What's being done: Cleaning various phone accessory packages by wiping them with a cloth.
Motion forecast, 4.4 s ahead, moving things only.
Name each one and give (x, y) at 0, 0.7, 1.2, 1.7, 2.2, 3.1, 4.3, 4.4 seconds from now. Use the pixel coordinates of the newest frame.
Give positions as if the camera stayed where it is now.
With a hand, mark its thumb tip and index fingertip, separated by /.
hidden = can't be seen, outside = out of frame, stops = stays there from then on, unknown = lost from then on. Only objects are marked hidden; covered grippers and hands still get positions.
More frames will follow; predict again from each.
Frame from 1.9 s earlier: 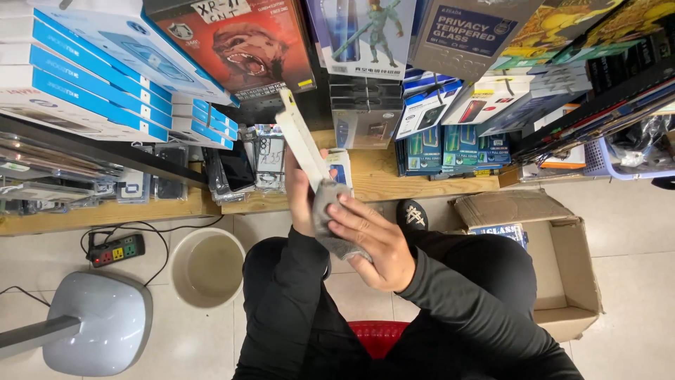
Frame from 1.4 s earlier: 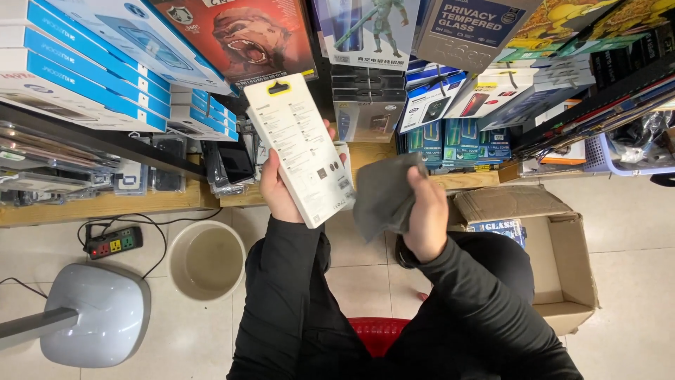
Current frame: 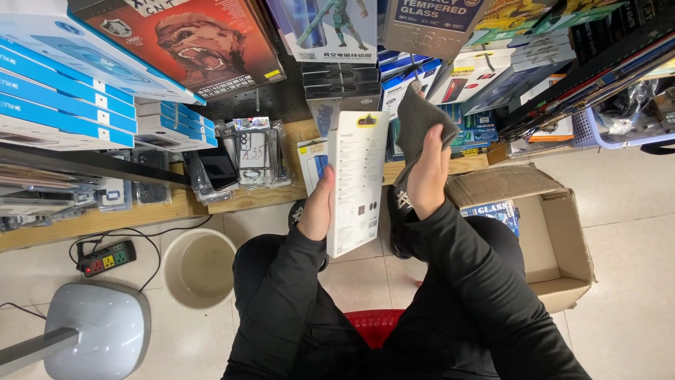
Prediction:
white screen protector box: (355, 182) (356, 194) (346, 177) (325, 172) (290, 157) (357, 184) (356, 201) (360, 200)
gray cleaning cloth: (420, 127) (376, 134) (403, 130) (328, 169) (314, 222) (401, 131) (371, 141) (379, 130)
left hand: (326, 164)/(360, 149) (338, 184)/(361, 155) (316, 165)/(350, 144) (291, 154)/(326, 137) (250, 155)/(291, 126) (351, 169)/(353, 134) (340, 187)/(362, 172) (339, 182)/(371, 160)
right hand: (435, 123)/(433, 121) (371, 155)/(376, 114) (409, 139)/(407, 108) (310, 220)/(298, 173) (303, 271)/(284, 228) (417, 132)/(421, 119) (349, 185)/(353, 134) (363, 172)/(367, 120)

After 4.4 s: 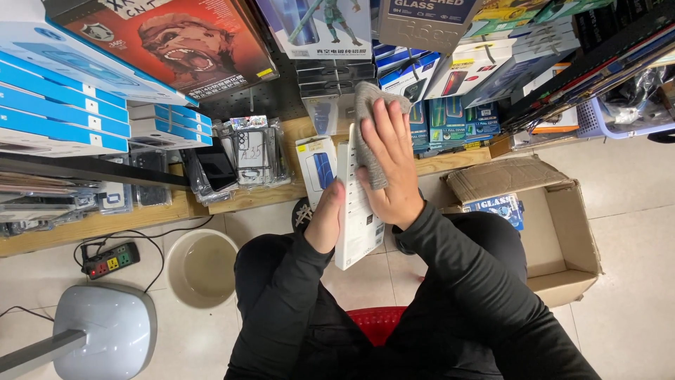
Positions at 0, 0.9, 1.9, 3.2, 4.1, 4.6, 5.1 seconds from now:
white screen protector box: (358, 201) (361, 164) (265, 151) (290, 154) (319, 174) (239, 160) (252, 168)
gray cleaning cloth: (374, 129) (389, 139) (367, 162) (311, 207) (328, 164) (326, 211) (344, 170)
left hand: (336, 182)/(369, 159) (379, 201)/(350, 142) (232, 166)/(241, 137) (253, 166)/(296, 129) (278, 152)/(323, 139) (204, 160)/(229, 131) (247, 190)/(222, 135)
right hand: (359, 173)/(362, 120) (403, 154)/(378, 108) (386, 162)/(367, 143) (309, 263)/(284, 217) (320, 222)/(304, 172) (342, 208)/(326, 175) (345, 147)/(349, 145)

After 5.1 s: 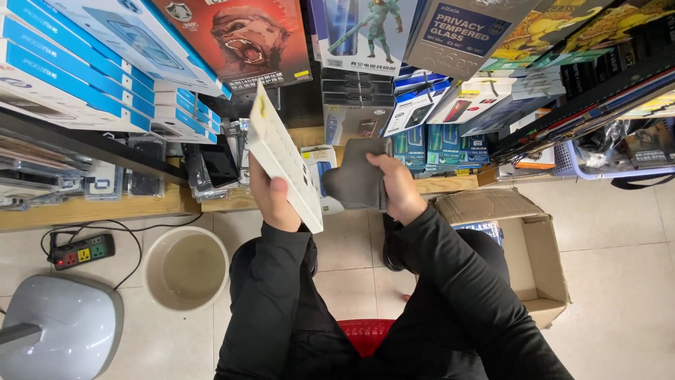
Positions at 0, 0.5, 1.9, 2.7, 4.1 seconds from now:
white screen protector box: (285, 160) (345, 157) (362, 160) (353, 167) (340, 170)
gray cleaning cloth: (359, 176) (358, 101) (367, 98) stops
left hand: (282, 178)/(257, 128) (363, 202)/(316, 134) (369, 175)/(338, 143) (336, 159)/(341, 159) (334, 162)/(335, 163)
right hand: (363, 154)/(363, 154) (386, 95)/(397, 92) (374, 166)/(383, 155) (370, 164)/(377, 169) (361, 171)/(357, 160)

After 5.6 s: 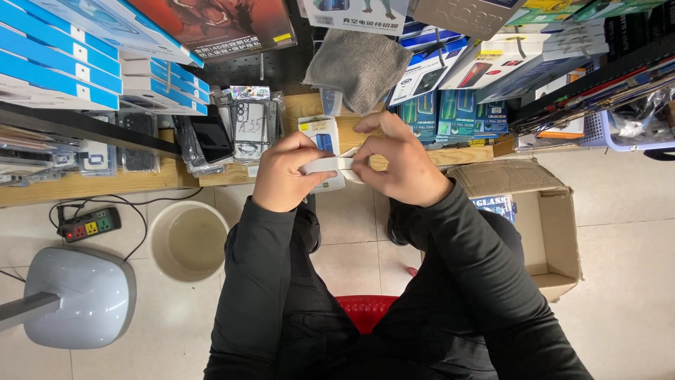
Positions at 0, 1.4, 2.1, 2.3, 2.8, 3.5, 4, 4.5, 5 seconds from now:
white screen protector box: (332, 166) (334, 145) (315, 154) (323, 159) (377, 205) (386, 230) (390, 197) (371, 246) (356, 220)
white plastic inner tray: hidden hidden (394, 116) (394, 107) (432, 125) (457, 133) (441, 168) (383, 152) (378, 164)
left hand: (337, 168)/(332, 158) (347, 163)/(346, 106) (346, 179)/(329, 107) (359, 183)/(333, 109) (390, 187)/(375, 137) (384, 198)/(385, 166) (374, 186)/(358, 177) (376, 172)/(371, 152) (368, 181)/(362, 170)
right hand: (355, 163)/(359, 162) (384, 134)/(375, 141) (441, 90)/(435, 84) (433, 100)/(428, 68) (468, 115)/(441, 48) (543, 101)/(460, 41) (463, 224)/(414, 109) (462, 95)/(386, 86) (388, 70)/(394, 79)

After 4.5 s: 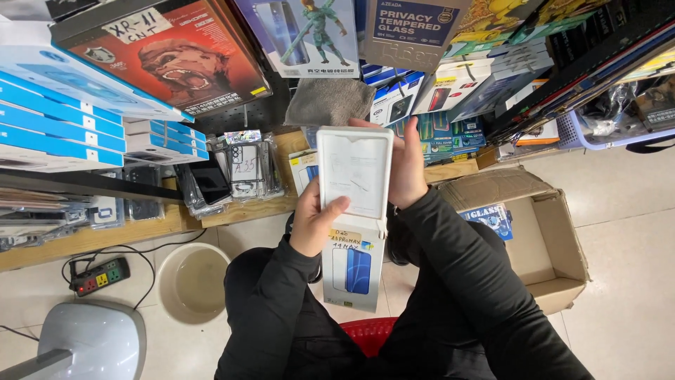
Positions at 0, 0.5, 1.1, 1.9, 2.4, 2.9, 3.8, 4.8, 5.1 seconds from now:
white screen protector box: (353, 264) (337, 242) (339, 205) (347, 205) (341, 233) (335, 272) (346, 270) (306, 284) (277, 378)
gray cleaning cloth: (329, 103) (327, 111) (366, 172) (378, 143) (361, 157) (368, 153) hidden (365, 196) (359, 230)
white plastic inner tray: (354, 177) (352, 189) (336, 198) (349, 177) (296, 149) (321, 160) (432, 133) (408, 163) (394, 189)
left hand: (349, 196)/(345, 179) (345, 205)/(339, 196) (342, 192)/(343, 185) (336, 191)/(335, 190) (299, 162)/(296, 159) (315, 175)/(320, 166) (364, 217)/(369, 198) (267, 202)/(285, 198) (241, 287)/(251, 294)
right hand: (416, 121)/(353, 121) (355, 106)/(362, 113) (372, 192)/(359, 165) (390, 150)/(369, 132) (381, 143)/(365, 139) (389, 131)/(375, 128) (488, 96)/(435, 62) (434, 108)/(367, 95) (419, 134)/(353, 121)

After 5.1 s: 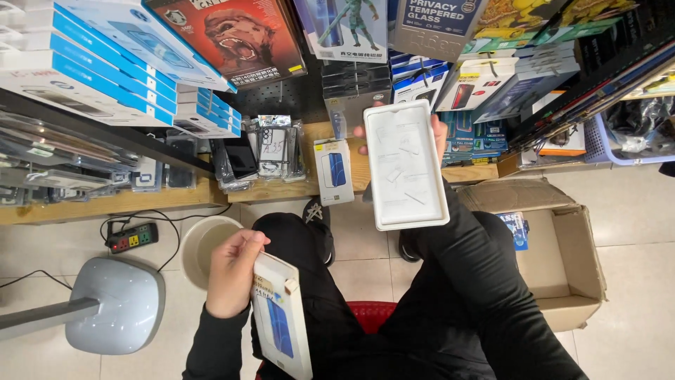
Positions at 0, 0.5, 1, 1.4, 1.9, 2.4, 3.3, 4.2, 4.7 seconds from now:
white screen protector box: (281, 317) (275, 353) outside stops
gray cleaning cloth: (368, 193) (373, 282) outside (372, 321) (361, 348) (362, 309) (347, 326) (359, 360) (371, 317)
white plastic inner tray: (405, 166) (397, 276) (342, 366) (319, 372) (318, 363) (330, 351) (329, 363) (279, 311) (295, 317)
left hand: (259, 233)/(267, 243) (279, 300)/(249, 275) (338, 364)/(344, 340) (312, 361)/(328, 350) (308, 346)/(320, 340) (319, 348)/(326, 321) (317, 358)/(325, 330) (297, 328)/(284, 288) (320, 333)/(302, 302)
right hand: (433, 116)/(375, 101) (438, 232)/(375, 198) (350, 337)/(326, 296) (383, 276)/(377, 282) (337, 339)/(342, 334) (349, 338)/(365, 323) (356, 366)/(344, 315) outside/(358, 345) (370, 361)/(367, 305)

